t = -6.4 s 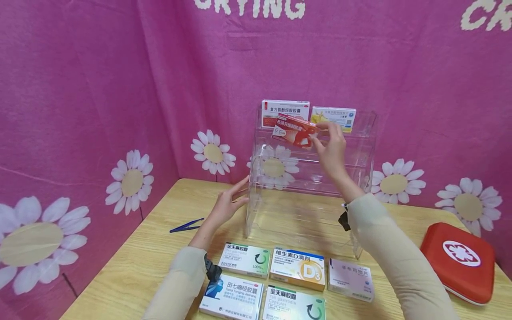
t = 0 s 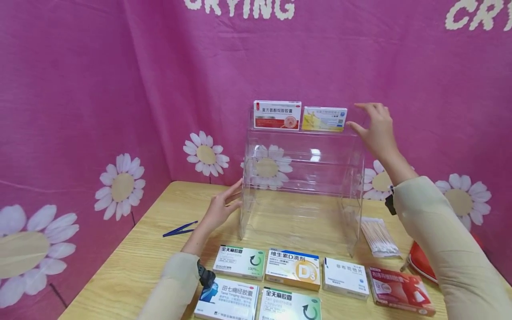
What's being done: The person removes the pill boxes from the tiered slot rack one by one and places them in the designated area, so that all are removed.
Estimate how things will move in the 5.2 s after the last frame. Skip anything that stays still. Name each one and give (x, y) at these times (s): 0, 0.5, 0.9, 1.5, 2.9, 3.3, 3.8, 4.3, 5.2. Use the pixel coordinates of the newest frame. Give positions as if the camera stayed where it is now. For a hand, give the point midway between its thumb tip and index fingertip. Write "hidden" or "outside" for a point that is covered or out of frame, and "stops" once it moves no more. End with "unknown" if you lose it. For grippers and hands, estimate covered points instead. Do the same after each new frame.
yellow and white pill box: (324, 119) (324, 119) (324, 119) (327, 114) (351, 129) (358, 160) (363, 214) (366, 263) outside
right hand: (350, 117) (338, 117) (340, 117) (342, 111) (370, 128) (379, 160) (385, 214) (388, 260) (382, 311)

